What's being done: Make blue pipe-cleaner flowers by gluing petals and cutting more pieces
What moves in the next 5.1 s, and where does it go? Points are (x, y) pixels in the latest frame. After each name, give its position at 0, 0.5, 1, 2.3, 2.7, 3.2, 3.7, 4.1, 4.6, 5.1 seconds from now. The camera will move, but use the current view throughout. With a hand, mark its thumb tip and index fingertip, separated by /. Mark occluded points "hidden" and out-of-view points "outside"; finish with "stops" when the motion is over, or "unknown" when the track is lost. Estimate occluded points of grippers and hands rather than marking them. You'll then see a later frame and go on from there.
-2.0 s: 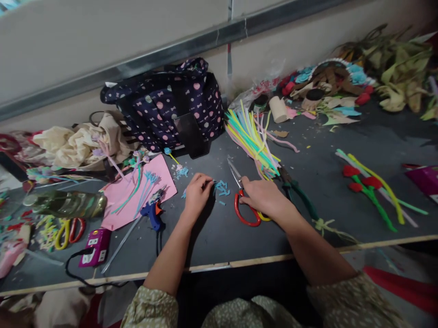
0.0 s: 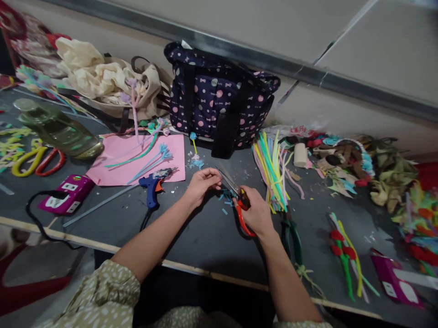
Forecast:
scissors with red and yellow handles: (239, 197) (237, 197) (237, 196) (265, 189) (264, 189) (249, 196) (240, 196) stops
right hand: (238, 199)/(239, 188) (237, 200)/(238, 191) (239, 200)/(239, 190) (255, 192)/(257, 185) (254, 192)/(256, 184) (247, 200)/(245, 188) (243, 200)/(240, 190) stops

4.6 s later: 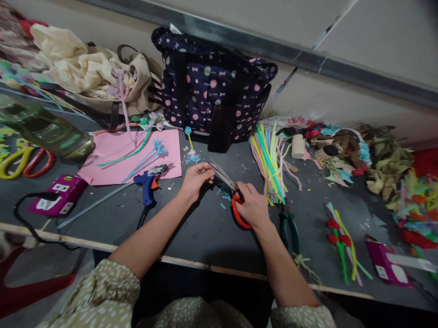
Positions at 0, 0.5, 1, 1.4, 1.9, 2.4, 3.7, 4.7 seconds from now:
short blue pipe-cleaner piece: hidden hidden hidden hidden hidden (221, 183) (217, 170) (208, 164)
left hand: (217, 172)/(213, 170) (217, 171)/(211, 171) (217, 171)/(213, 170) (216, 170)/(212, 169) (214, 168)/(212, 166) (216, 180)/(223, 178) (218, 171)/(214, 169) (212, 164)/(206, 163)

